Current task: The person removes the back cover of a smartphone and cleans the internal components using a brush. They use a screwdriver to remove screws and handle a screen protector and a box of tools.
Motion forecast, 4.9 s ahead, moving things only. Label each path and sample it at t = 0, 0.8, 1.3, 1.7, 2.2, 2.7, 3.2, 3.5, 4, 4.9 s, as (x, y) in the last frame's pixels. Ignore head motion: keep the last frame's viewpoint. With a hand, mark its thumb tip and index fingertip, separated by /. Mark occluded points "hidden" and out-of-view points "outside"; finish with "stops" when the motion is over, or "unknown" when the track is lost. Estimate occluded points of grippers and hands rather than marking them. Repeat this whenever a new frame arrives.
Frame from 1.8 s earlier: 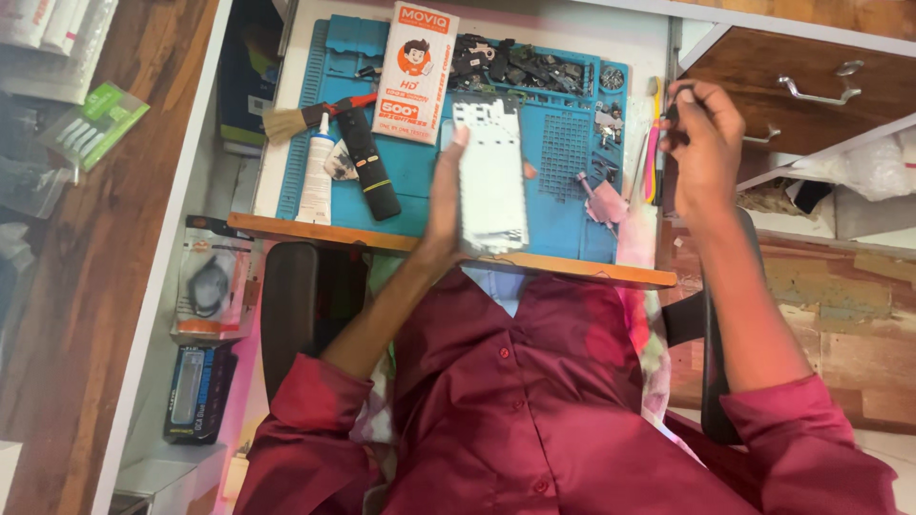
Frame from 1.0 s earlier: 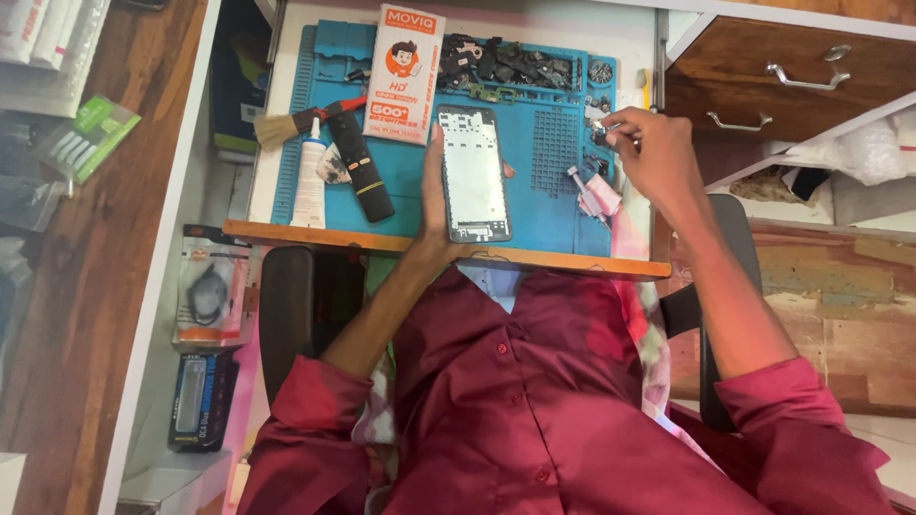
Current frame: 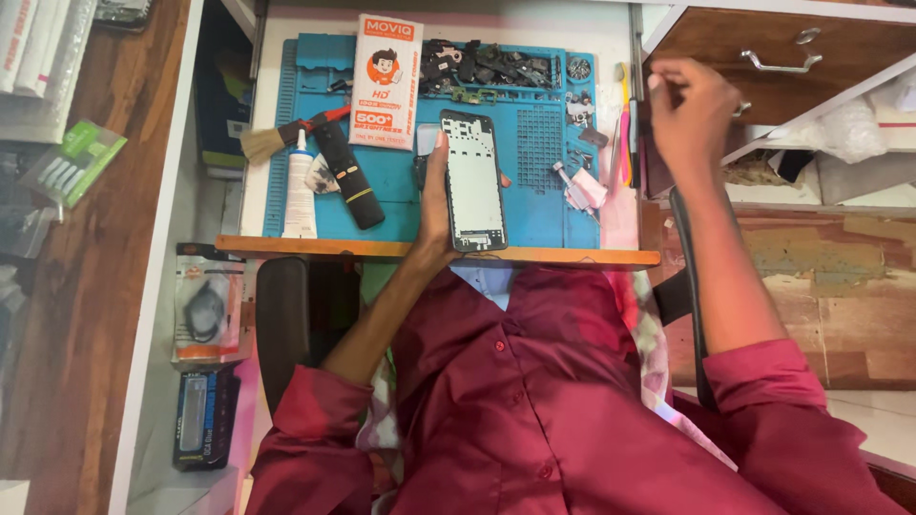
smartphone frame with silver inner plate: (474, 182) (500, 199) (492, 203) (496, 212) (491, 196) (504, 202) (496, 199) (491, 195) (441, 171) (443, 164)
red-handled paintbrush: (302, 127) (302, 127) (302, 127) (302, 128) outside (625, 85) (669, 95) (555, 159) (520, 216) (566, 165)
left hand: (439, 136)/(489, 153) (472, 149)/(525, 174) (456, 152)/(507, 169) (456, 163)/(496, 166) (454, 143)/(517, 161) (467, 144)/(539, 169) (460, 147)/(485, 100) (435, 140)/(471, 93) (382, 122)/(413, 77) (389, 124)/(415, 77)
right hand: (656, 79)/(656, 65) (611, 141)/(629, 137) (387, 94)/(386, 77) (326, 125)/(338, 107) outside (674, 64)/(669, 48) (673, 59)/(692, 58) (581, 144)/(582, 139) (537, 173)/(534, 177) (554, 151)/(564, 142)

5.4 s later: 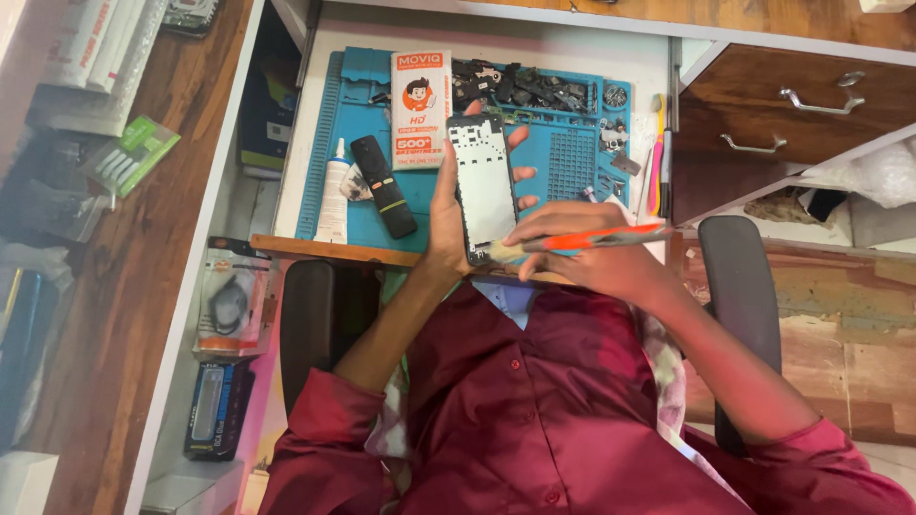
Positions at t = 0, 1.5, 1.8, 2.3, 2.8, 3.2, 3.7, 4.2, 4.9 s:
smartphone frame with silver inner plate: (484, 189) (539, 241) (532, 234) (526, 231) (484, 205) (473, 197) (455, 190) (455, 191) (447, 188)
red-handled paintbrush: (575, 240) (609, 249) (622, 246) (601, 249) (541, 321) (507, 295) (600, 149) (503, 121) (503, 121)
left hand: (440, 144)/(474, 106) (518, 197)/(545, 156) (492, 181)/(549, 145) (512, 179)/(551, 147) (459, 153)/(482, 116) (436, 153)/(456, 111) (408, 147)/(433, 107) (414, 148)/(431, 107) (405, 145)/(429, 108)
right hand: (519, 269)/(512, 240) (558, 193)/(564, 175) (553, 203)/(543, 180) (562, 195)/(565, 170) (500, 290)/(489, 267) (513, 251)/(515, 236) (560, 200)/(593, 196) (603, 143)/(615, 136) (648, 156)/(650, 139)

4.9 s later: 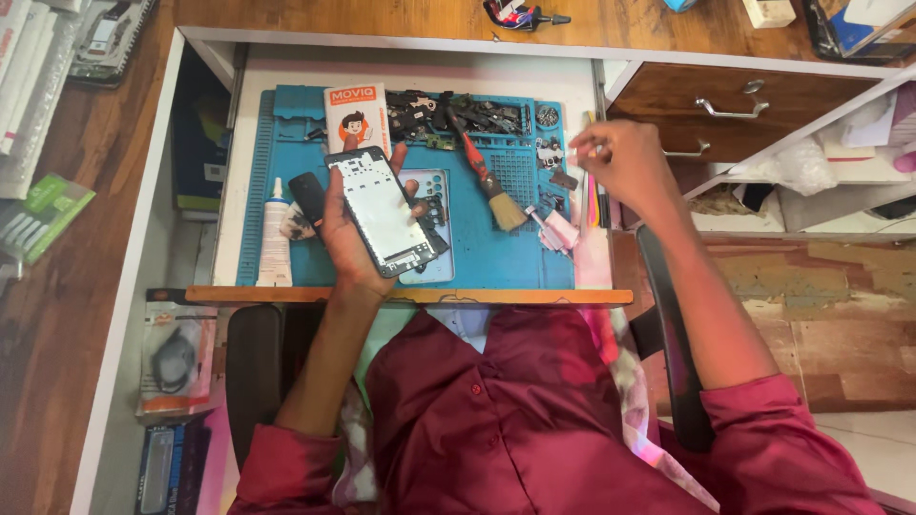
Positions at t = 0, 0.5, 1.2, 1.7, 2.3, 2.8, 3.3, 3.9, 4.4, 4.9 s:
smartphone frame with silver inner plate: (381, 212) (400, 216) (412, 238) (405, 231) (403, 227) (414, 228) (447, 268) (434, 258) (430, 262) (440, 262)
small metal scraper blade: (564, 180) (555, 172) (375, 199) (359, 214) (353, 223) (365, 223) (386, 202) (389, 184) (379, 190) (385, 191)
left hand: (331, 173)/(352, 133) (324, 173)/(376, 136) (351, 179)/(402, 173) (369, 186)/(405, 195) (363, 191)/(405, 200) (378, 187)/(417, 199) (380, 180)/(445, 188) (375, 167)/(463, 149) (374, 172)/(460, 151) (389, 183)/(461, 177)
right hand: (573, 161)/(573, 145) (560, 180)/(565, 165) (405, 207)/(401, 188) (382, 226)/(387, 204) (379, 236)/(382, 214) (387, 232)/(389, 211) (405, 213)/(407, 199) (409, 194)/(415, 174) (403, 200)/(404, 180) (407, 201)/(410, 181)

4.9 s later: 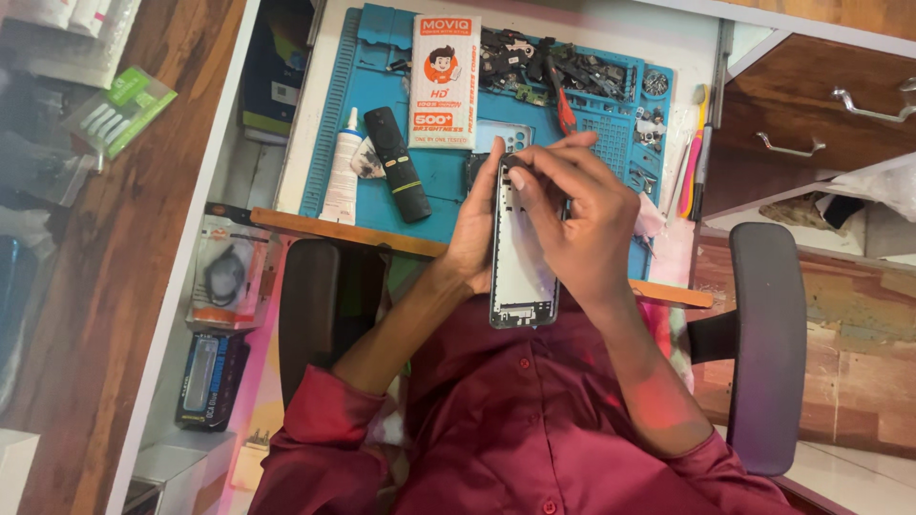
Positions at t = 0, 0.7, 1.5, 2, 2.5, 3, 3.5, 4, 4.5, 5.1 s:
smartphone frame with silver inner plate: (524, 243) (516, 246) (494, 215) (491, 214) (496, 213) (514, 204) (553, 174) (565, 179) (563, 176) (571, 182)
small metal scraper blade: (510, 162) (500, 173) (473, 263) (479, 277) (515, 238) (514, 220) (512, 200) (510, 178) (505, 178) (493, 191)
left hand: (491, 147)/(567, 155) (492, 140)/(580, 142) (448, 131)/(517, 134) (451, 129)/(513, 139) (449, 117)/(537, 120) (477, 138)/(568, 147) (573, 224)/(501, 103) (567, 230)/(516, 122) (562, 214)/(535, 137) (565, 226)/(545, 162)
right hand: (516, 174)/(524, 151) (506, 186)/(510, 162) (484, 275)/(479, 255) (492, 288)/(483, 271) (523, 235)/(522, 216) (582, 171)/(574, 158) (629, 145)/(631, 130) (514, 197)/(524, 168) (514, 193)/(522, 173) (503, 203)/(511, 178)

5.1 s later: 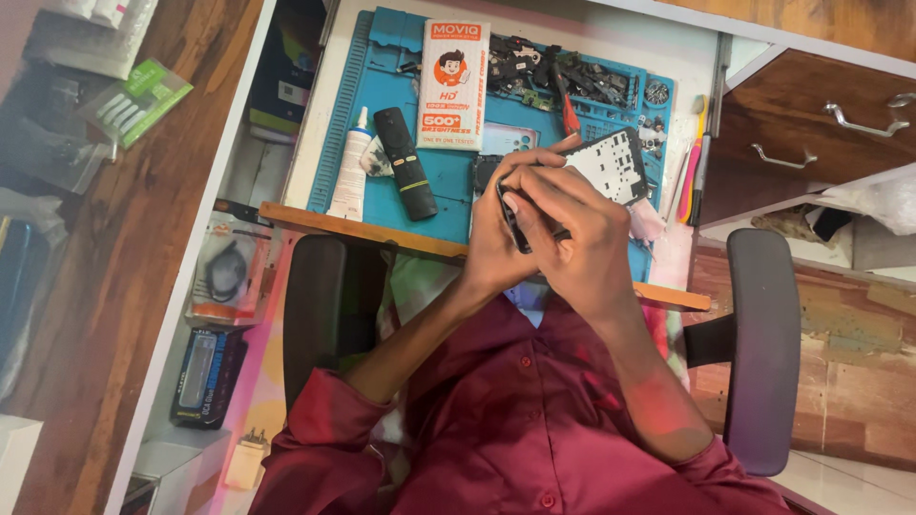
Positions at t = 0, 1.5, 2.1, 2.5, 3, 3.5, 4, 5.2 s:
smartphone frame with silver inner plate: (580, 180) (588, 215) (586, 215) (564, 224) (571, 232) (577, 237) (584, 242) (552, 238)
small metal scraper blade: (504, 187) (516, 243) (521, 236) (533, 210) (549, 174) (545, 190) (539, 234) (562, 157)
left hand: (573, 222)/(555, 160) (572, 274)/(571, 185) (574, 263)/(566, 183) (577, 268)/(562, 147) (583, 278)/(565, 124) (587, 284)/(572, 135) (582, 293)/(587, 143) (529, 180)/(575, 152)
right hand: (514, 199)/(521, 175) (539, 248)/(526, 234) (534, 243)/(530, 227) (557, 220)/(558, 196) (557, 184)/(564, 161) (552, 203)/(557, 176) (551, 242)/(553, 222) (566, 168)/(579, 150)

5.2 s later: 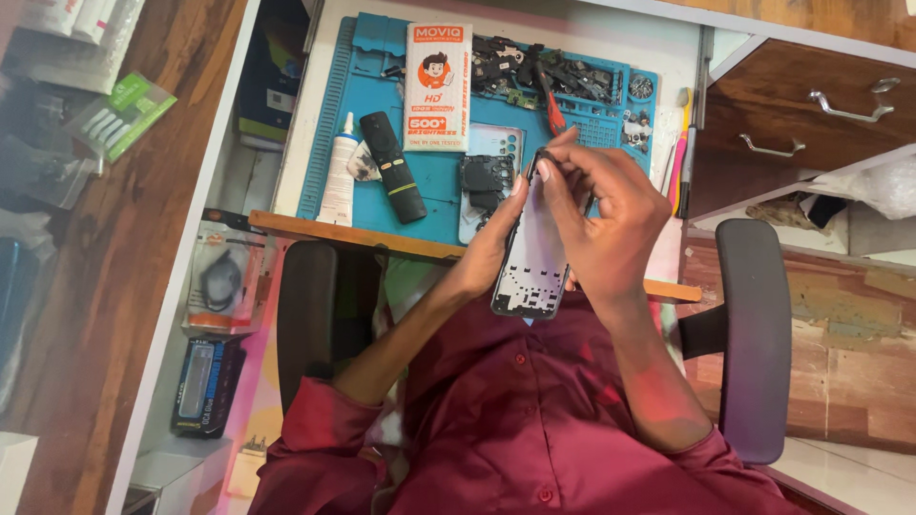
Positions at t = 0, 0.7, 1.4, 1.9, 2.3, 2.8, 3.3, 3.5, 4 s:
smartphone frame with silver inner plate: (537, 237) (532, 245) (530, 247) (518, 246) (517, 236) (516, 235) (513, 234) (506, 221) (500, 208)
small metal scraper blade: (542, 157) (546, 162) (545, 164) (521, 183) (502, 203) (504, 202) (496, 210) (474, 239) (475, 225)
left hand: (511, 181)/(557, 152) (510, 183)/(567, 170) (512, 184)/(580, 223) (501, 180)/(567, 223) (494, 168)/(545, 154) (488, 166)/(549, 154) (488, 165)/(540, 155) (475, 159)/(527, 147) (462, 153)/(508, 131)
right hand: (547, 169)/(558, 150) (546, 173)/(560, 151) (548, 173)/(558, 150) (527, 190)/(531, 173) (506, 212)/(513, 195) (508, 213)/(515, 192) (498, 222)/(503, 202) (482, 247)/(481, 233) (483, 235)/(485, 219)

